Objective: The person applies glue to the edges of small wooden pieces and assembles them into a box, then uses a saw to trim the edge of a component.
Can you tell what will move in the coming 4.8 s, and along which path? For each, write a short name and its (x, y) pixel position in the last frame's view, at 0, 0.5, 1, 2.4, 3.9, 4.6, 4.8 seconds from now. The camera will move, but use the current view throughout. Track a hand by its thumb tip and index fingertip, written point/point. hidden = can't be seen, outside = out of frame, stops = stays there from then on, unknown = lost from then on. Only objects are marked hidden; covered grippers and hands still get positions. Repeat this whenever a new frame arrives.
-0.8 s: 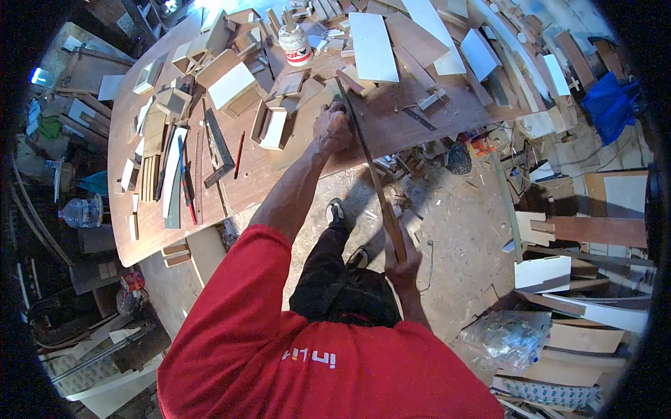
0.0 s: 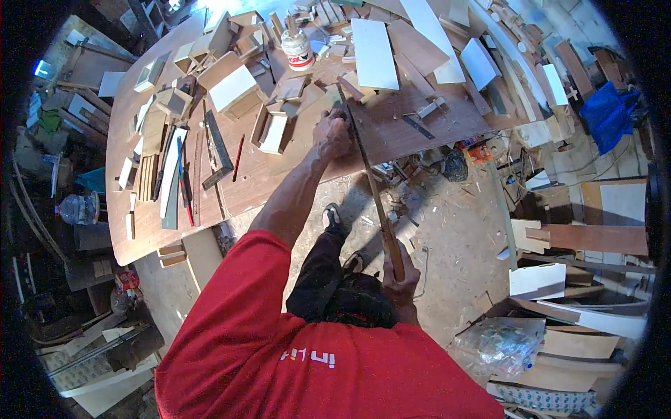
hand saw with wooden handle: (371, 180) (370, 170) (368, 176) (402, 117) (404, 102) stops
left hand: (342, 133)/(344, 125) (347, 132)/(347, 125) (342, 132)/(345, 123) (339, 123)/(339, 108) (318, 104)/(320, 98) (336, 98)/(335, 99) (336, 95)/(334, 97)
right hand: (385, 251)/(396, 234) (385, 239)/(394, 225) (385, 249)/(395, 233) (399, 172)/(416, 154) (356, 105)/(369, 97) (365, 107)/(357, 114) (366, 107)/(357, 115)

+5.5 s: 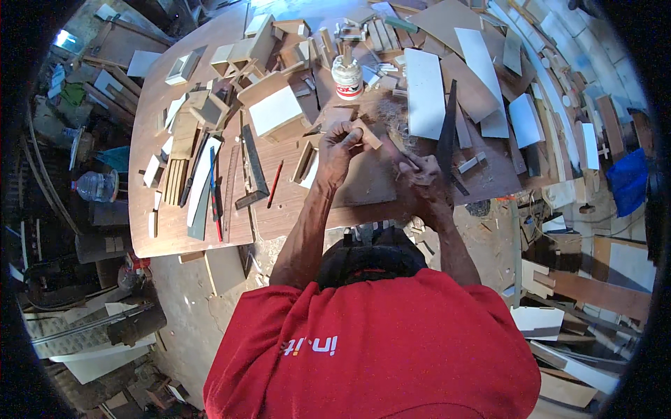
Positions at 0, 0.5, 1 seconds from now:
small thin wooden piece: (367, 134) (363, 166) (335, 198)
brown sanding block: (405, 151) (385, 149) (385, 149)
left hand: (359, 130)/(357, 133) (357, 165)/(353, 164) (328, 194)/(330, 194)
right hand: (402, 167)/(406, 159) (377, 174)/(375, 165) (346, 202)/(345, 194)

